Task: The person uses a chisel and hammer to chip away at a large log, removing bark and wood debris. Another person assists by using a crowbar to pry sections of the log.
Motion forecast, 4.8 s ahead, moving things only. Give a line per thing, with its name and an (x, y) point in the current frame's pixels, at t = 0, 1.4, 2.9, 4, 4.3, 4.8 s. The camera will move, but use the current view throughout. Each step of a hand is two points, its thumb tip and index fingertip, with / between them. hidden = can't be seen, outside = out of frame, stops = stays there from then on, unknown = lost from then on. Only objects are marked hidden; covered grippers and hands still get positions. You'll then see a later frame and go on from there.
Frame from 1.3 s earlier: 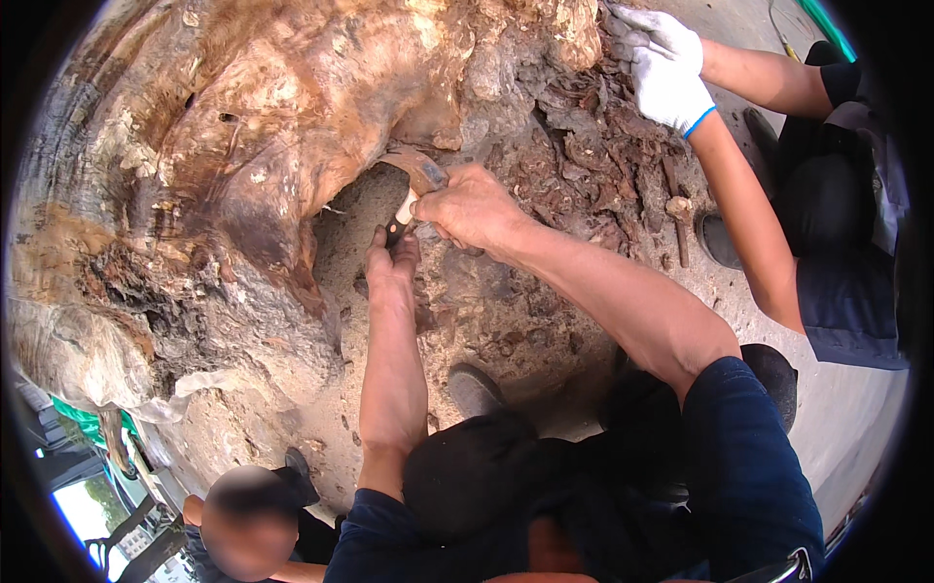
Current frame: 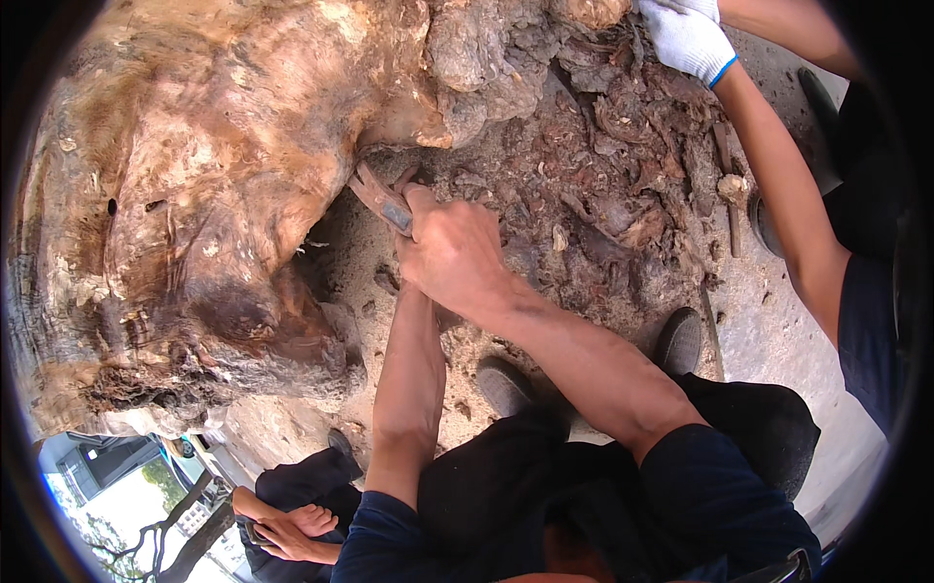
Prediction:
claw hammer with pale shaft and black grip: (404, 224) (410, 219) (393, 199) (383, 209) (392, 213) (394, 215)
left hand: (407, 194)/(423, 196) (425, 184)/(429, 181) (385, 205)/(383, 185) (356, 228)/(353, 208) (385, 228)/(383, 216) (397, 213)/(394, 210)
right hand: (410, 230)/(416, 199) (422, 237)/(427, 212) (406, 200)/(409, 195) (402, 206)/(404, 199) (406, 205)/(412, 204) (405, 213)/(414, 216)

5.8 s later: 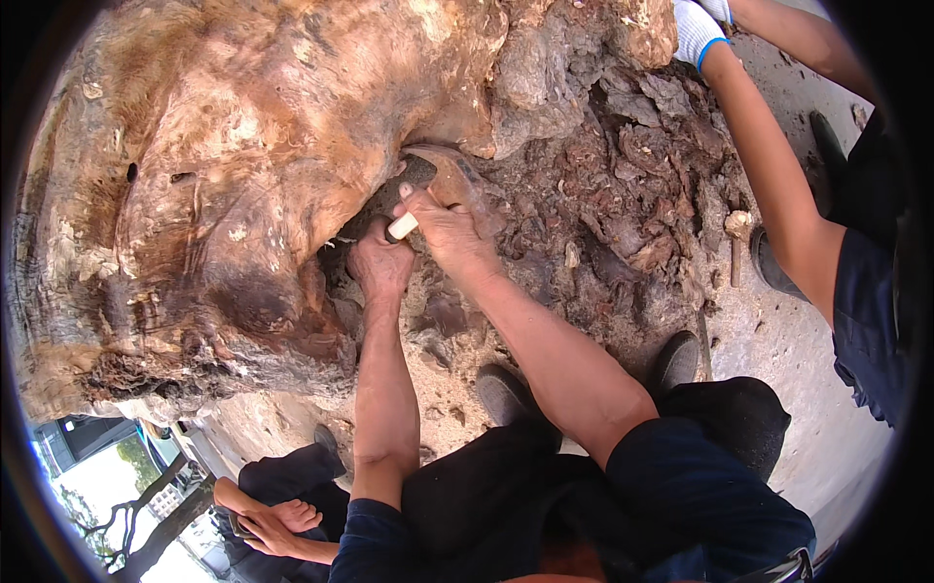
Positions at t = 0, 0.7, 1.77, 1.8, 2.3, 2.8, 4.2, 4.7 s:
claw hammer with pale shaft and black grip: (406, 224) (408, 222) (437, 259) (456, 269) (499, 277) (540, 290) (567, 281) (569, 282)
left hand: (397, 227)/(394, 226) (402, 230)/(396, 230) (469, 303)/(469, 309) (470, 311)/(465, 313) (381, 158)/(380, 136) (401, 137)/(401, 115) (416, 125)/(408, 114) (431, 123)/(435, 118)
right hand: (401, 189)/(398, 206) (394, 187)/(397, 209) (426, 268)/(429, 273) (429, 273)/(432, 278) (479, 259)/(481, 269) (520, 267)/(523, 274) (547, 269)/(548, 280) (551, 269)/(553, 281)

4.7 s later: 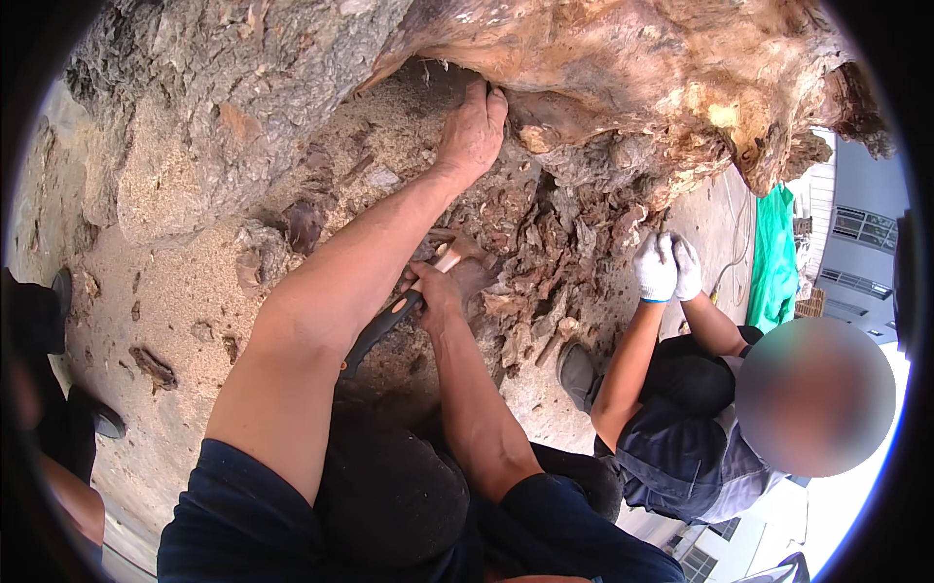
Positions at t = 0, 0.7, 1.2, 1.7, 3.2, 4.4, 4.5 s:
claw hammer with pale shaft and black grip: (423, 283) (437, 271) (462, 250) (461, 247) (463, 240) (447, 229) (446, 228)
left hand: (500, 90)/(486, 87) (525, 113)/(484, 86) (509, 98)/(482, 79) (494, 95)/(478, 76) (492, 142)/(488, 134) (611, 149)/(574, 139) (622, 140)/(589, 140)
right hand: (415, 262)/(409, 273) (429, 245)/(422, 257) (442, 234)/(433, 245) (454, 230)/(442, 244) (451, 220)/(439, 234) (447, 209)/(437, 220) (448, 209)/(437, 222)

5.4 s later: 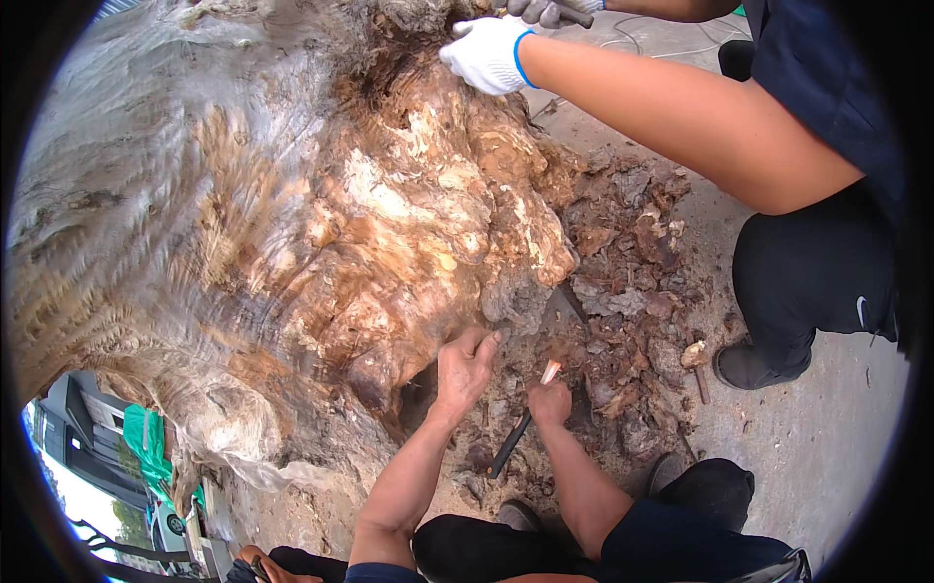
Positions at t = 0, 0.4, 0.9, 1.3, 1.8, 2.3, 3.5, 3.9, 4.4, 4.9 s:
left hand: (485, 345)/(493, 332) (483, 345)/(489, 329) (498, 393)/(513, 382) (505, 379)/(512, 362) (512, 376)/(513, 355) (508, 383)/(523, 371) (513, 377)/(530, 359) (518, 375)/(529, 367) (514, 378)/(524, 356) (515, 387)/(515, 372)
right hand: (534, 383)/(535, 395) (521, 388)/(520, 398) (514, 390)/(515, 400) (516, 384)/(523, 394) (520, 383)/(526, 394) (521, 385)/(526, 394) (522, 389)/(529, 398) (521, 391)/(529, 399) (523, 389)/(527, 399) (527, 384)/(531, 392)

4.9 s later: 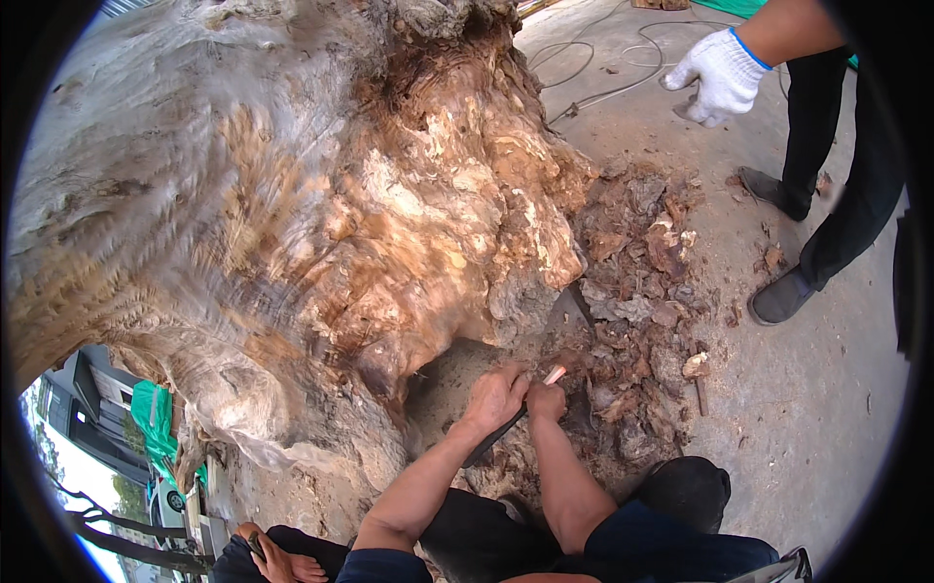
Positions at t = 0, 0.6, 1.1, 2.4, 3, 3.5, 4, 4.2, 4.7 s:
claw hammer with pale shaft and black grip: (539, 389) (539, 392) (530, 405) (536, 381) (566, 361) (556, 316) (559, 310) (565, 307) (557, 305)
left hand: (521, 382)/(522, 367) (518, 386)/(524, 364) (525, 362)/(525, 338) (520, 293)/(532, 273) (543, 397)/(544, 368) (543, 359)/(533, 342) (550, 354)/(542, 339) (565, 354)/(557, 344) (549, 352)/(543, 348)
right hand: (534, 381)/(538, 389) (534, 382)/(533, 392) (531, 387)/(530, 397) (533, 367)/(531, 382) (555, 342)/(549, 361) (535, 303)/(537, 316) (544, 302)/(543, 314) (549, 303)/(551, 317) (544, 301)/(542, 317)

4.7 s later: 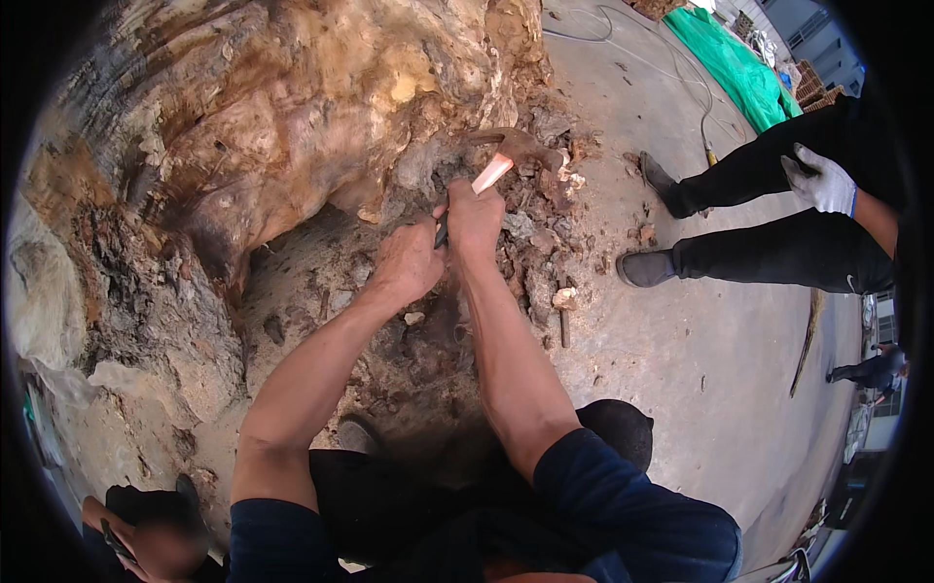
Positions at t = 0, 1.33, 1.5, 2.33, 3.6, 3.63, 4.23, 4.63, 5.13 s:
claw hammer with pale shaft and black grip: (470, 195) (471, 197) (465, 212) (543, 282) (503, 204) (506, 213) (513, 311) (507, 293) (510, 301)
left hand: (442, 247)/(432, 241) (471, 245)/(462, 240) (473, 263)/(464, 263) (433, 255)/(446, 239) (411, 173)/(432, 157) (410, 173)/(431, 157) (459, 186)/(449, 179) (361, 322)/(347, 311) (299, 422)/(291, 405)
right hand: (459, 185)/(449, 203) (453, 199)/(469, 202) (451, 220)/(465, 224) (537, 289)/(535, 284) (500, 202)/(500, 214) (502, 210)/(500, 220) (501, 317)/(512, 317) (490, 302)/(503, 298) (501, 309)/(513, 309)

